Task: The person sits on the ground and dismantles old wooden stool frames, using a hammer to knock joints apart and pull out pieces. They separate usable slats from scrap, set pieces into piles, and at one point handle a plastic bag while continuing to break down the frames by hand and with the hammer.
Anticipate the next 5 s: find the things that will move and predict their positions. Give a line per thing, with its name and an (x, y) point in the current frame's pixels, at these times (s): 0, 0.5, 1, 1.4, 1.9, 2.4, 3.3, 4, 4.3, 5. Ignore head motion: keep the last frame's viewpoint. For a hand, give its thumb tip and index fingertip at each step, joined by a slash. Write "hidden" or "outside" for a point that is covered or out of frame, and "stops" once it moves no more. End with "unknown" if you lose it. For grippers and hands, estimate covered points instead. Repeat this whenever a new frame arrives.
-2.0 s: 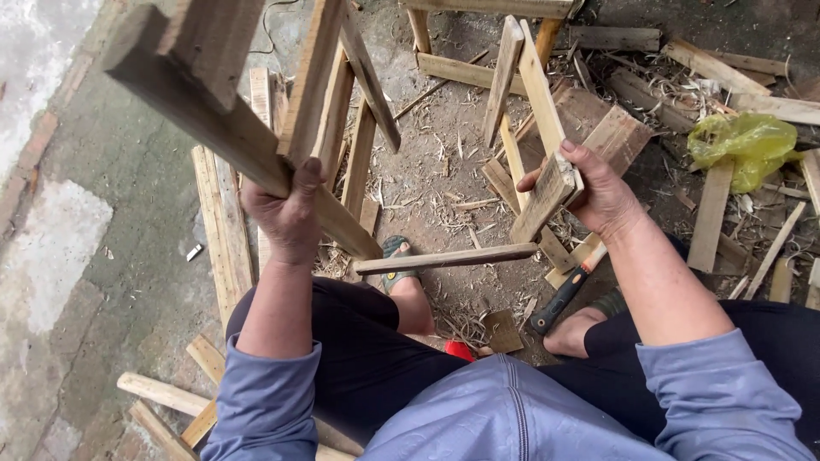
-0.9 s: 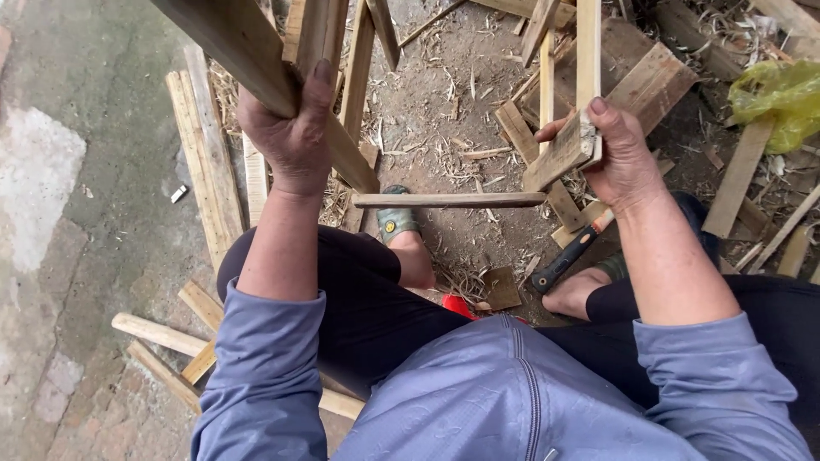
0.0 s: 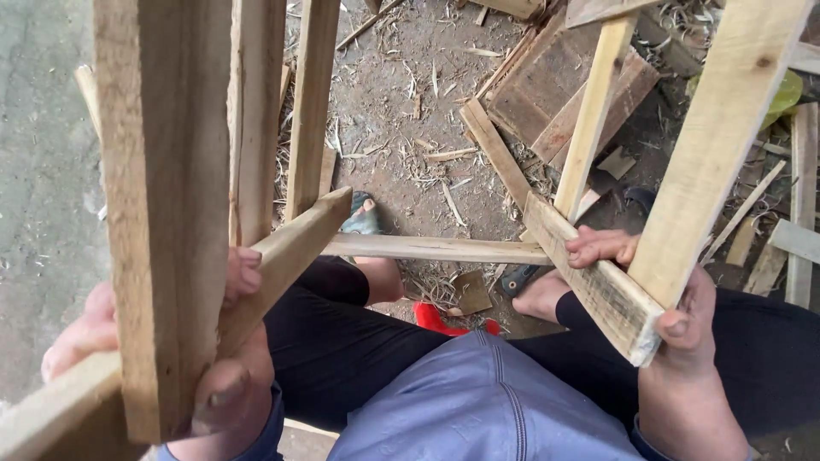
partly assembled wooden chair frame: (378, 205) (371, 203) (368, 180) (390, 193) (423, 221) (448, 206) (466, 195) (468, 203) (467, 196) (461, 197)
left hand: (226, 372)/(122, 335) (243, 346)/(139, 309) (285, 190)/(226, 163) (217, 87)/(210, 116) outside (280, 22)/(288, 14) (327, 59)/(297, 41) (324, 94)/(290, 81) (325, 106)/(293, 85) (316, 116)/(276, 100)
right hand: (662, 319)/(618, 261) (647, 308)/(603, 256) (604, 235)/(569, 214) (645, 155)/(584, 172) (655, 52)/(580, 89) (619, 53)/(573, 89) (579, 58)/(562, 101) (577, 69)/(561, 108) (556, 91)/(548, 116) (563, 90)/(557, 109)

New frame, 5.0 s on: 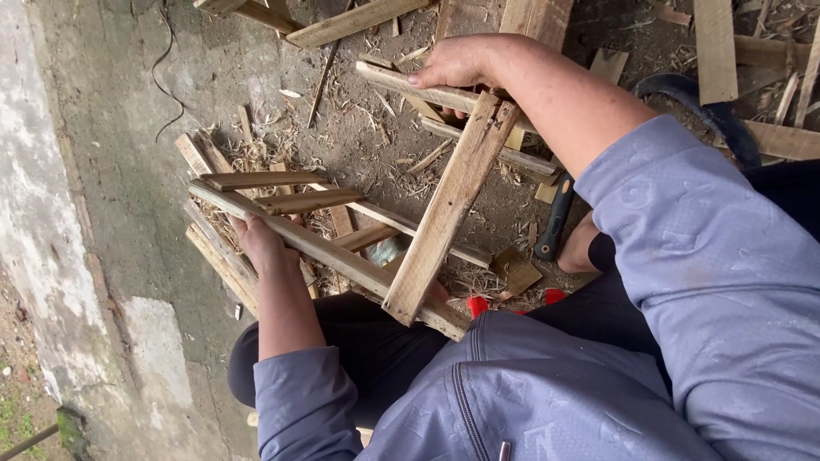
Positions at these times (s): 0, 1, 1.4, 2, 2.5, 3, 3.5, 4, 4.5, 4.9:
partly assembled wooden chair frame: (391, 211) (411, 208) (407, 221) (403, 208) (408, 207) (419, 211) (421, 209) (422, 209) (403, 211) (408, 220)
left hand: (250, 215)/(230, 216) (256, 220)/(242, 226) (267, 218)/(221, 218) (262, 217)/(214, 223) (266, 191)/(218, 193) (486, 116)/(487, 122) (483, 114)/(484, 118) (485, 113)/(487, 113) (476, 155)/(476, 159) (479, 140)/(479, 153)
right hand: (410, 84)/(431, 94) (521, 100)/(509, 94) (526, 96)/(502, 87) (525, 106)/(497, 92) (525, 107)/(498, 92) (530, 97)/(502, 89) (528, 95)/(503, 86) (528, 103)/(502, 93) (520, 102)/(504, 93) (527, 96)/(508, 83)

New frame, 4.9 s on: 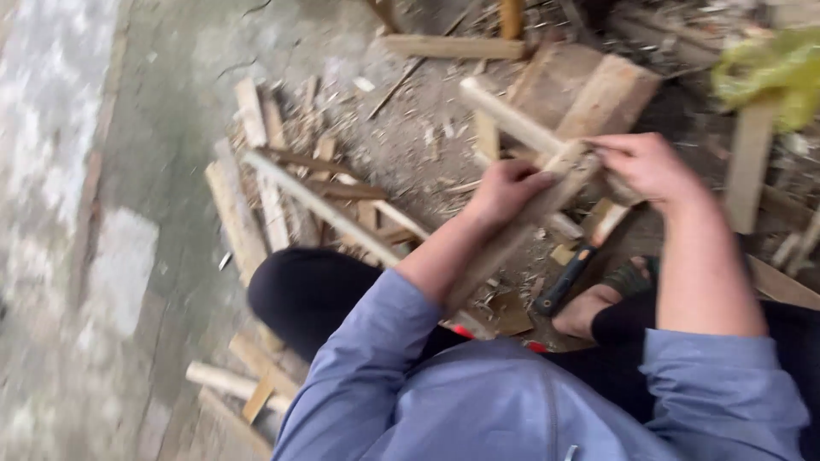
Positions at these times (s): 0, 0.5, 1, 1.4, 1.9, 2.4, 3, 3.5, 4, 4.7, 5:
partly assembled wooden chair frame: (455, 224) (455, 225) (439, 211) (468, 213) (505, 219) (506, 228) (500, 223) (525, 212) (518, 207) (527, 216) (518, 205)
long-handled curved billhook: (758, 275) (758, 275) (758, 275) (758, 275) (758, 275) (758, 275) (758, 275) (758, 275) (758, 275) (711, 319) (701, 308)
left hand: (555, 175)/(546, 188) (550, 171)/(544, 160) (584, 188)/(574, 139) (593, 187)/(575, 134) (596, 198)/(596, 142) (607, 200)/(601, 148) (604, 194)/(601, 141) (622, 173)/(660, 182) (625, 176)/(618, 142) (625, 163)/(642, 176) (628, 172)/(623, 133)
right hand: (600, 157)/(586, 140) (610, 145)/(597, 132) (717, 152)/(736, 103) (798, 274)/(753, 253) (590, 345)/(586, 343) (591, 355)/(589, 354) (646, 337)/(639, 340) (695, 348)/(699, 343) (755, 372)/(759, 366) (654, 344)/(680, 360) (671, 345)/(690, 353)

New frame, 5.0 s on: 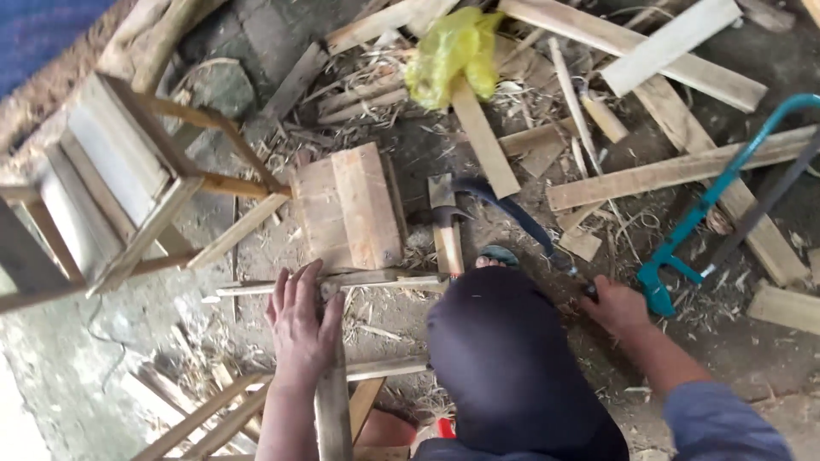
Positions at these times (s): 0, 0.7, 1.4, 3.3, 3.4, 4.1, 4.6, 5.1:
partly assembled wooden chair frame: (307, 371) (297, 365) (298, 363) (266, 422) stops
yellow plastic bag: (454, 56) (454, 56) (447, 51) hidden hidden (306, 356) (296, 384) (311, 361)
long-handled curved billhook: (561, 260) (536, 233) (536, 233) hidden hidden hidden hidden hidden
short flat wooden slat: (484, 137) (478, 123) (482, 196) stops
left hand: (340, 296)/(321, 264) (333, 279)/(311, 247) (331, 279)/(311, 247) outside/(429, 457) (246, 386)/(275, 359) outside/(201, 446) (199, 444)/(211, 422) (220, 401)/(234, 377)
right hand: (582, 296)/(600, 289) (470, 168)/(509, 152) (412, 97)/(437, 49) unknown

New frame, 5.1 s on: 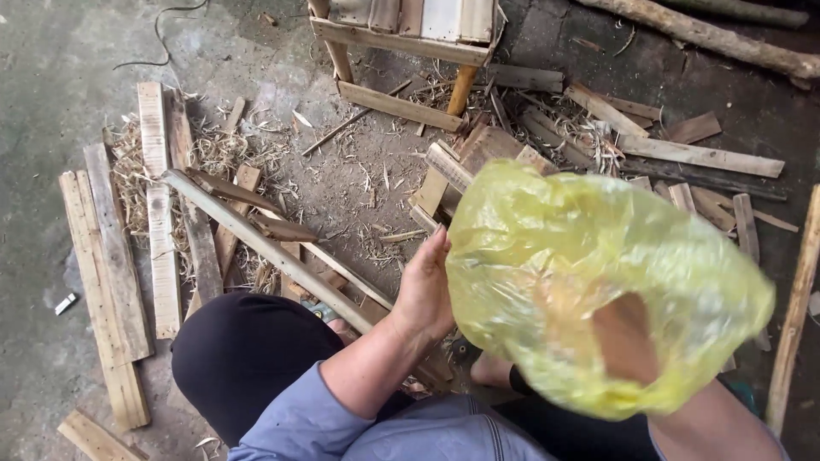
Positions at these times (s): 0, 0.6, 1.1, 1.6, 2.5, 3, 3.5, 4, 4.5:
yellow plastic bag: (596, 282) (607, 251) (565, 233) (577, 241) (653, 348) (666, 400) outside outside outside
left hand: (441, 231)/(474, 229) (452, 237)/(479, 222) (448, 232)/(482, 222) (450, 232)/(487, 229) (523, 320)/(542, 322) (546, 358)/(561, 355) (609, 402)/(622, 392) (647, 444)/(650, 438) outside/(669, 421)
right hand: (362, 273)/(292, 238) (545, 252)/(522, 241) (525, 227)/(502, 236) (535, 237)/(519, 273) (597, 254)/(587, 251) (748, 361)/(722, 328) outside/(667, 410) outside outside

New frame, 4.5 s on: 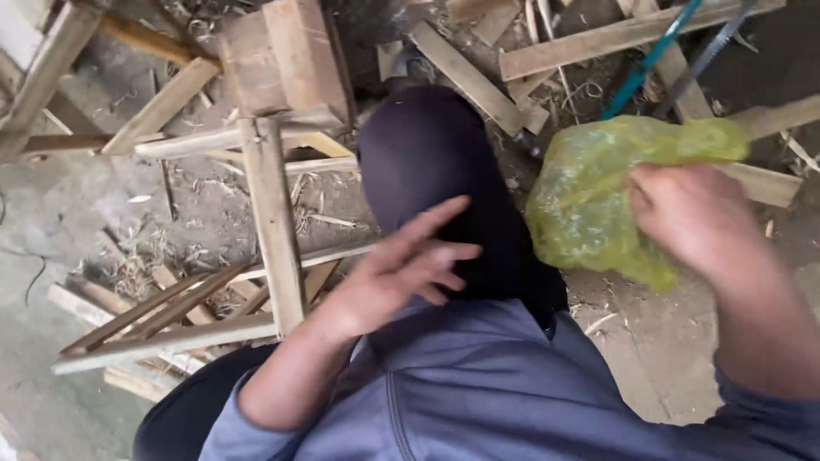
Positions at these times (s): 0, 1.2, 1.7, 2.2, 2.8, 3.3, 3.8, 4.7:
partly assembled wooden chair frame: (243, 250) (243, 250) (256, 250) (253, 238) (251, 246) (262, 252) (263, 251) (265, 244)
left hand: (448, 257)/(459, 201) (209, 138)/(198, 114) (216, 116)/(216, 98) (216, 108)/(221, 93) (222, 109)/(221, 106) (204, 107)/(217, 106) (214, 111)/(228, 104) (220, 125)/(220, 110)
right hand: (637, 193)/(640, 211) (498, 67)/(495, 64) (362, 67)/(351, 75) (280, 63)/(280, 67) (246, 86)/(254, 81) (290, 93)/(300, 93) (313, 112)/(322, 106) (314, 108)/(311, 115)

